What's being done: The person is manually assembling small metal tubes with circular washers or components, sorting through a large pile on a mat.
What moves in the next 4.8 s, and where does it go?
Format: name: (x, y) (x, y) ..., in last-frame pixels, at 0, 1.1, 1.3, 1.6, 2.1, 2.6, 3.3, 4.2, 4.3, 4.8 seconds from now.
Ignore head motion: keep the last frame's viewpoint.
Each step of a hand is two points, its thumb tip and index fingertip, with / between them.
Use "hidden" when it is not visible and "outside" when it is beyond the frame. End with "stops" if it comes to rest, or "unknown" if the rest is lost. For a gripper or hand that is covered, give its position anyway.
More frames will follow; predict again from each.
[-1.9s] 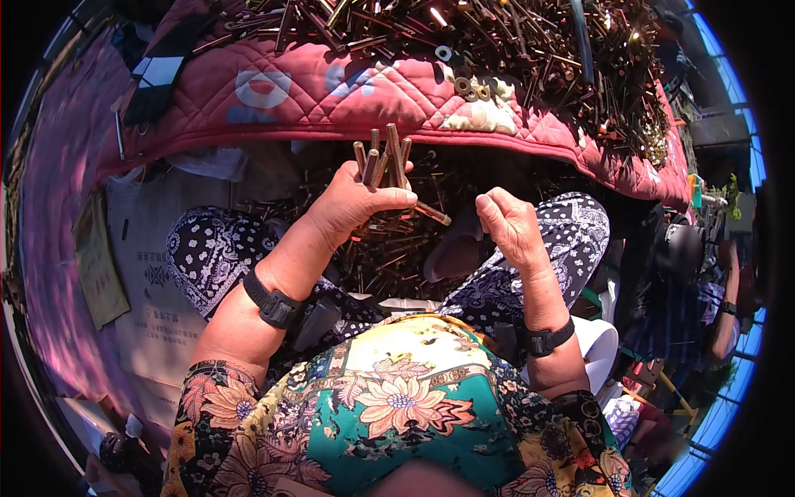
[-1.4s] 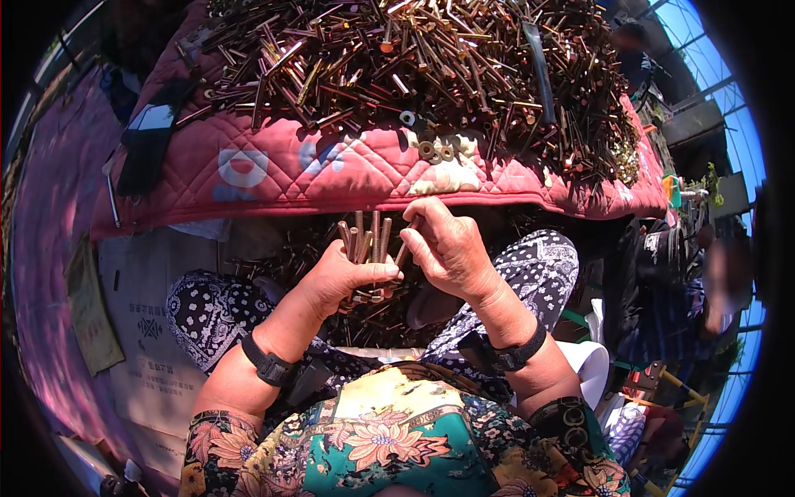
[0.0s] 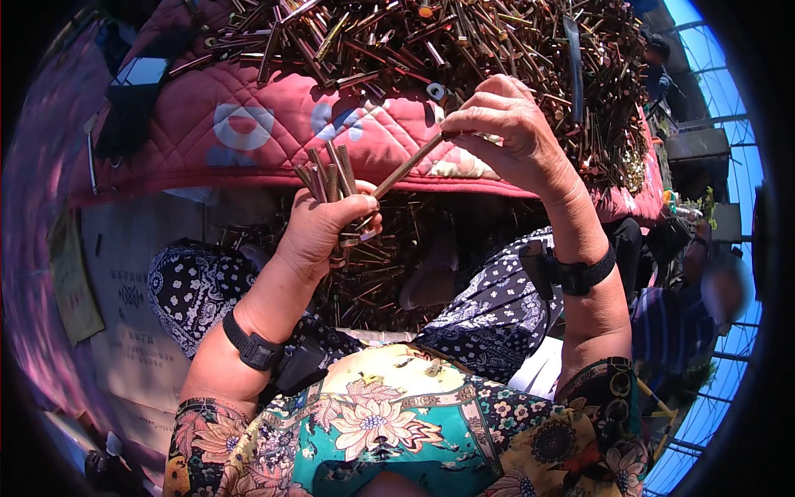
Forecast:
bunch of long metal bolts: (335, 189) (292, 183) (295, 180) (299, 176) (320, 182) (327, 188) (355, 197) (345, 199) (345, 201) (370, 213)
long metal bolt: (405, 169) (361, 153) (365, 152) (371, 149) (396, 171) (405, 193) (430, 216) (409, 223) (411, 226) hidden
metal sleeve tube: (425, 150) (365, 148) (369, 147) (374, 145) (400, 168) (402, 189) (433, 214) (412, 223) (412, 227) hidden
small metal nut: hidden hidden hidden hidden (439, 143) (447, 177) (472, 212) (451, 216) (453, 224) hidden
left hand: (369, 200)/(371, 190) (329, 189)/(331, 178) unknown
right hand: (458, 139)/(451, 128) (410, 88)/(428, 86) (411, 92)/(431, 88) (414, 90)/(428, 85) (447, 150)/(436, 134) (453, 185)/(450, 173) (479, 195)/(482, 213) (457, 207)/(459, 223) (454, 216)/(458, 234) (405, 206)/(409, 202)

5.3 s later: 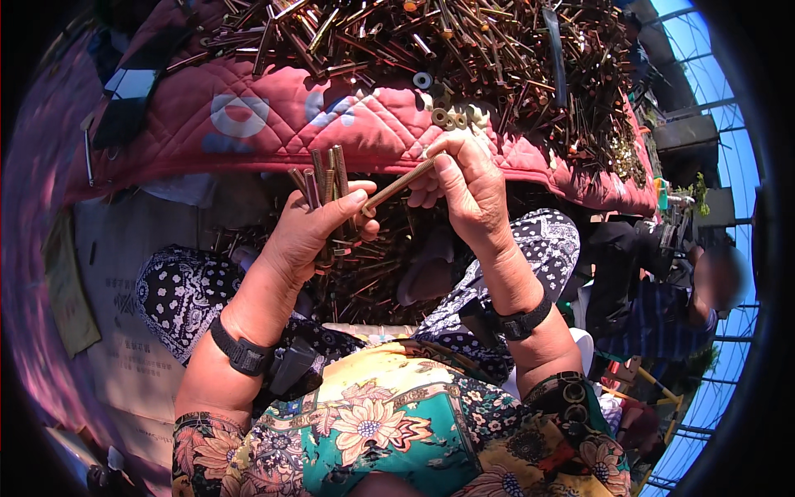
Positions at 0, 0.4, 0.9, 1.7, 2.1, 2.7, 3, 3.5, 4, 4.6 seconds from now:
bunch of long metal bolts: (325, 189) (322, 187) (319, 184) (333, 189) (307, 181) (300, 173) (313, 180) (326, 188) (329, 187) (344, 197)
long metal bolt: (399, 185) (397, 171) (390, 162) (391, 205) (386, 165) (374, 145) (391, 163) (404, 187) (404, 193) (417, 206)
metal sleeve tube: hidden hidden hidden (393, 203) (389, 163) (376, 143) (394, 161) (406, 186) (406, 192) (420, 206)
small metal nut: hidden hidden hidden hidden hidden hidden (432, 133) (444, 166) (443, 177) (456, 191)
left hand: (361, 195)/(369, 191) (361, 198)/(363, 194) (354, 189)/(358, 189) (372, 207)/(373, 200) (345, 188)/(349, 187) (336, 175)/(339, 174) (351, 189)/(353, 187) (363, 205)/(362, 199) (365, 209)/(364, 203) (376, 221)/(378, 216)
right hand: (438, 155)/(430, 161) (483, 81)/(480, 83) (462, 77)/(456, 69) (418, 200)/(407, 187) (427, 91)/(428, 85) (410, 75)/(415, 73) (437, 147)/(435, 140) (452, 172)/(442, 159) (441, 155)/(432, 150) (524, 205)/(533, 197)

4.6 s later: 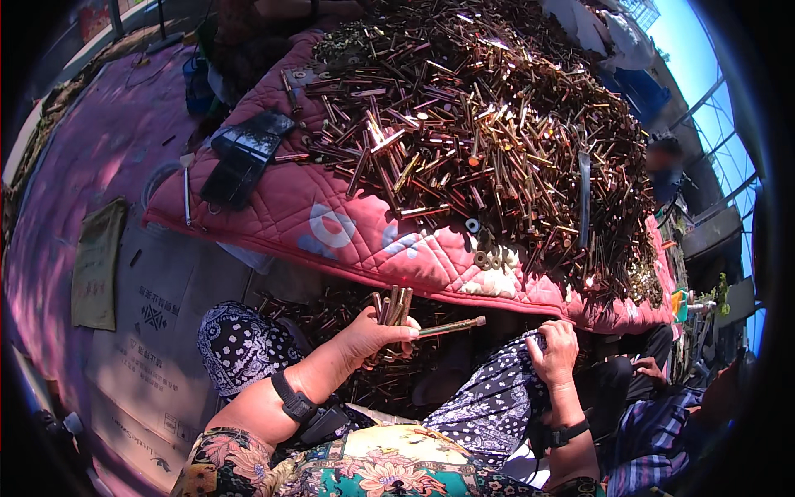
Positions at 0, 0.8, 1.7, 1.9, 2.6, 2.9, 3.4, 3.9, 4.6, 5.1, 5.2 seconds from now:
bunch of long metal bolts: (394, 311) (429, 288) (414, 309) (409, 305) (420, 328) (396, 305) (357, 281) (387, 293) (392, 304) (363, 284) (363, 283)
long metal bolt: (447, 328) (484, 303) (474, 332) (467, 330) hidden hidden hidden hidden hidden hidden hidden
long metal bolt: hidden hidden hidden hidden hidden (442, 312) (403, 258) (437, 294) (425, 323) (420, 271) (421, 271)
metal sleeve tube: (450, 328) (486, 302) (475, 332) (468, 329) hidden hidden hidden hidden hidden hidden hidden
metal sleeve tube: hidden hidden hidden hidden hidden hidden (426, 215) (481, 282) (428, 323) (422, 269) (422, 269)
small metal nut: (479, 321) (517, 291) (510, 327) (503, 325) hidden hidden hidden hidden hidden hidden hidden
left hand: (415, 334)/(416, 330) (452, 308)/(452, 307) (436, 336)/(435, 332) (432, 334)/(431, 328) (436, 362)/(440, 350) (425, 322)/(427, 326) (387, 285)/(391, 294) (415, 313)/(410, 318) (420, 326)/(420, 325) (393, 290)/(396, 301) (394, 290)/(397, 302)
right hand: (534, 333)/(543, 327) (561, 371)/(565, 372) (518, 320)/(519, 322) (509, 321)/(511, 311) (436, 328)/(438, 309) (463, 293)/(463, 288) (439, 218)/(437, 207) (496, 284)/(486, 270) (431, 330)/(427, 321) (447, 215)/(440, 202) (446, 212)/(444, 199)

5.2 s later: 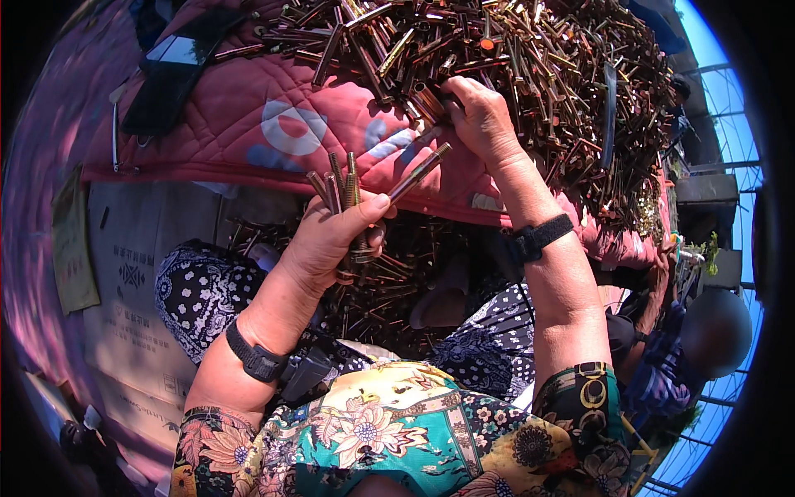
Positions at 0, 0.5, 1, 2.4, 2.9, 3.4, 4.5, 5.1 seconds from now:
bunch of long metal bolts: (340, 193) (353, 186) (359, 175) (365, 174) stops
long metal bolt: (417, 174) (426, 173) (429, 167) (436, 169) (435, 164) (438, 163) (437, 171) (433, 202)
metal sleeve tube: (420, 171) (429, 171) (431, 165) (438, 168) (436, 163) (439, 162) (439, 170) (436, 201)
metal sleeve tube: (427, 135) (427, 135) (427, 135) (427, 135) (427, 135) (427, 135) (427, 135) (448, 205)
small metal nut: hidden (481, 146) (466, 147) (468, 148) (465, 140) (467, 141) (473, 153) (477, 205)
left hand: (382, 201)/(386, 215) (394, 200)/(393, 203) (398, 187)/(395, 191) (406, 187)/(407, 186) (411, 184)/(410, 185) (409, 184)/(404, 187) (405, 179)/(404, 181) (405, 173)/(403, 182)
right hand: (447, 102)/(444, 86) (486, 148)/(477, 134) (472, 156)/(462, 142) (469, 147)/(460, 117) (471, 127)/(467, 141) (470, 124)/(466, 131) (468, 132)/(472, 158) (474, 205)/(486, 186)

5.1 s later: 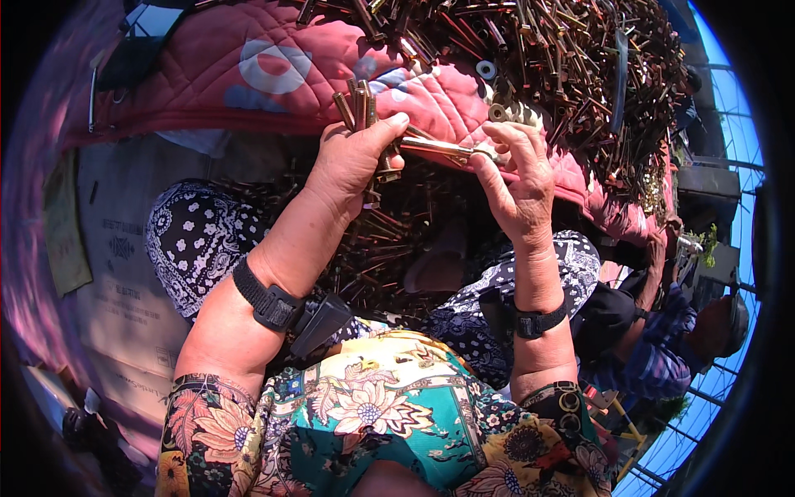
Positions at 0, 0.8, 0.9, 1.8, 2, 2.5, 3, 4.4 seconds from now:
bunch of long metal bolts: (360, 112) (386, 168) (394, 174) (375, 150) (315, 114) (336, 131) (343, 122) (391, 163)
long metal bolt: (435, 148) (429, 230) hidden hidden hidden hidden hidden hidden
long metal bolt: hidden hidden hidden (392, 207) (435, 168) (424, 117) (426, 112) (455, 192)
metal sleeve tube: (450, 155) (494, 174) (476, 156) (421, 194) (445, 171) (428, 114) (428, 109) (459, 195)
small metal nut: hidden hidden hidden hidden hidden hidden (473, 79) (488, 189)
left hand: (404, 117)/(402, 127) (421, 214)/(425, 201) (423, 230)/(427, 218) (415, 174)/(406, 193) (368, 109)/(377, 128) (387, 140)/(387, 157) (388, 130)/(388, 145) (425, 190)/(410, 199)
right hand: (478, 153)/(491, 133) (535, 158)/(521, 148) (515, 138)/(500, 132) (440, 178)/(424, 179) (485, 170)/(470, 166) (468, 65)/(465, 61) (476, 75)/(476, 72) (487, 192)/(482, 192)

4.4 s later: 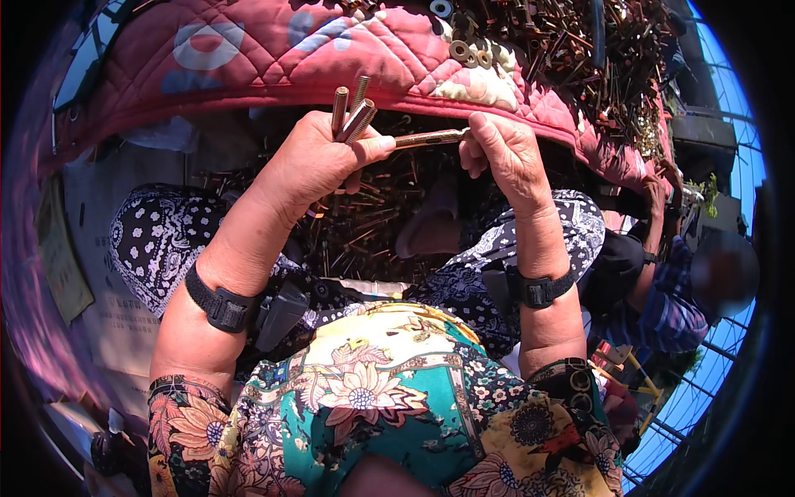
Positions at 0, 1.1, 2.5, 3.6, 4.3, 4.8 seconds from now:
bunch of long metal bolts: (353, 117) (307, 105) (337, 107) (279, 84) (319, 92) (332, 92)
long metal bolt: hidden (399, 152) (416, 107) (362, 49) (405, 85) (424, 88)
metal sleeve tube: hidden hidden (499, 90) (365, 46) (408, 83) (425, 86)
small metal nut: hidden hidden hidden hidden (448, 60) (470, 63)
left hand: (393, 139)/(381, 152) (356, 101)/(356, 135) (381, 122)/(380, 130) (325, 81)/(334, 92) (363, 104)/(365, 114) (378, 108)/(381, 122)
right hand: (465, 135)/(461, 138) (454, 116)/(447, 116) (548, 86)/(538, 79) (418, 3)/outside (453, 59)/(443, 48) (474, 59)/(472, 51)

